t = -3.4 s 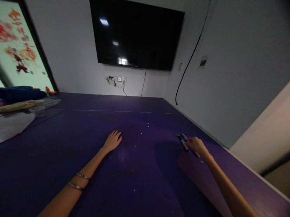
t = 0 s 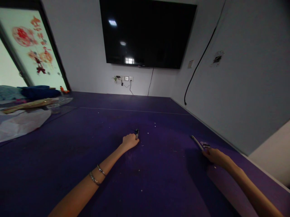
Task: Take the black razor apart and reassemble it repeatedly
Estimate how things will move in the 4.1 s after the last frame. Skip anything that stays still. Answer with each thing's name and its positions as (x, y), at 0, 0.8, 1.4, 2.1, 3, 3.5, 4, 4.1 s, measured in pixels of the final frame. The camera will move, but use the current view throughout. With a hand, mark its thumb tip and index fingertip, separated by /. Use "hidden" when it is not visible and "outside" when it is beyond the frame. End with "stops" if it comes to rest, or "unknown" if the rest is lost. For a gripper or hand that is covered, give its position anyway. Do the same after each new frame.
white toothbrush: hidden (150, 137) (144, 136) (144, 139) stops
pack of razor cartridges: (206, 145) (206, 145) (206, 145) (206, 145) (206, 144) (203, 142) (157, 136) (152, 135)
left hand: (138, 139)/(135, 141) (139, 139)/(135, 141) (139, 139)/(136, 141) (133, 132)/(131, 135) (128, 133)/(126, 130) stops

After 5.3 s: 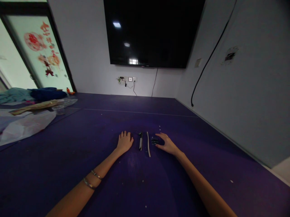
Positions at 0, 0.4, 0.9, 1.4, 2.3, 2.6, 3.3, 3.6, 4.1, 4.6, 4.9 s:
black razor with grey handle: (141, 142) (141, 142) (141, 142) (141, 142) (141, 142) (141, 142) (141, 141) (141, 142) (136, 136) (129, 132) (129, 131)
left hand: (132, 137)/(130, 134) (132, 138)/(130, 134) (132, 137)/(130, 134) (132, 137)/(130, 134) (132, 138)/(130, 134) (132, 138)/(130, 134) (143, 138)/(139, 137) (144, 138)/(140, 136) (139, 131)/(137, 135) (132, 126)/(133, 131) (132, 125)/(131, 130)
right hand: (157, 145)/(156, 135) (158, 145)/(155, 135) (162, 140)/(161, 133) (171, 143)/(171, 138) stops

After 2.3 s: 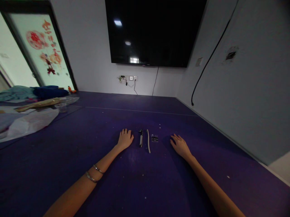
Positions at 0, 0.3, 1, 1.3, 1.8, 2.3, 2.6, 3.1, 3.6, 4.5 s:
black razor with grey handle: (141, 139) (141, 139) (141, 139) (141, 139) (136, 133) (130, 129) (130, 128) (130, 130) (134, 126) (142, 131)
left hand: (132, 135)/(131, 132) (132, 135)/(131, 132) (144, 136)/(139, 135) (144, 136)/(141, 134) (139, 129)/(137, 132) (133, 124)/(134, 128) (133, 123)/(132, 128) (134, 125)/(131, 130) (135, 121)/(137, 125) (144, 128)/(144, 128)

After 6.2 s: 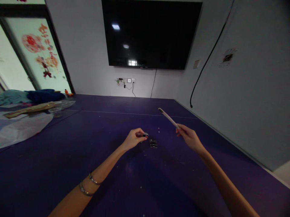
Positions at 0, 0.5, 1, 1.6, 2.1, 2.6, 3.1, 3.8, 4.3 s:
white toothbrush: (171, 120) (159, 133) (159, 135) (160, 134) (161, 134) (162, 132) (160, 134) (161, 134) (163, 133)
left hand: (147, 139)/(145, 137) (150, 140)/(147, 138) (152, 142)/(149, 140) stops
right hand: (178, 129)/(173, 127) (170, 135)/(166, 132) (169, 135)/(166, 134) (170, 135)/(166, 133) stops

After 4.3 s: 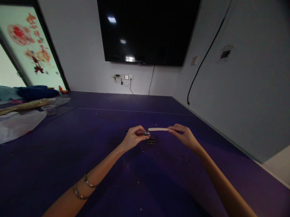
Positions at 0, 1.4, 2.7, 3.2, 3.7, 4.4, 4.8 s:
black razor with grey handle: (145, 134) (144, 134) (144, 134) (142, 134) (141, 128) stops
white toothbrush: (161, 129) (157, 131) (160, 131) (168, 121) (161, 128) (152, 144) (153, 142)
left hand: (150, 138)/(146, 135) (150, 139)/(147, 136) (150, 138)/(146, 135) (146, 131)/(142, 131) (143, 126)/(146, 128) (143, 126)/(143, 130) (144, 128)/(145, 131)
right hand: (169, 131)/(165, 129) (168, 131)/(164, 130) (171, 132)/(167, 130) (174, 126)/(172, 131) (162, 131)/(161, 130) (150, 148)/(151, 136) (150, 148)/(152, 135)

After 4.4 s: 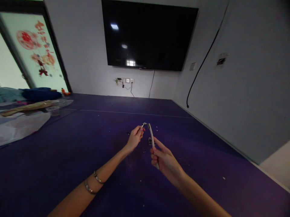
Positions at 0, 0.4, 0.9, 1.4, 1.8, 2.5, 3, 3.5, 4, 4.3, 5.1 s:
black razor with grey handle: (142, 129) (143, 128) (145, 130) (144, 129) (144, 129) (144, 129) (144, 129) (145, 129) (145, 128) (143, 128) (145, 136)
white toothbrush: (153, 144) (154, 142) (154, 143) (148, 149) (150, 147) (148, 148) (151, 145) (153, 142) (152, 144) (156, 140) (161, 133)
left hand: (144, 128)/(145, 131) (146, 129)/(146, 132) (147, 131)/(148, 133) (147, 131)/(147, 132) (147, 130)/(147, 132) (147, 131)/(147, 132) (148, 130)/(148, 132) (148, 131)/(148, 133) (148, 131)/(148, 132) (145, 128)/(147, 131) (146, 132)/(147, 139)
right hand: (152, 148)/(152, 137) (152, 148)/(153, 136) (152, 149)/(154, 137) (149, 152)/(151, 140) (149, 150)/(151, 139) (147, 150)/(149, 139) (149, 147)/(151, 137) (151, 146)/(152, 137) (150, 147)/(151, 137) (155, 146)/(155, 135) (164, 131)/(167, 143)

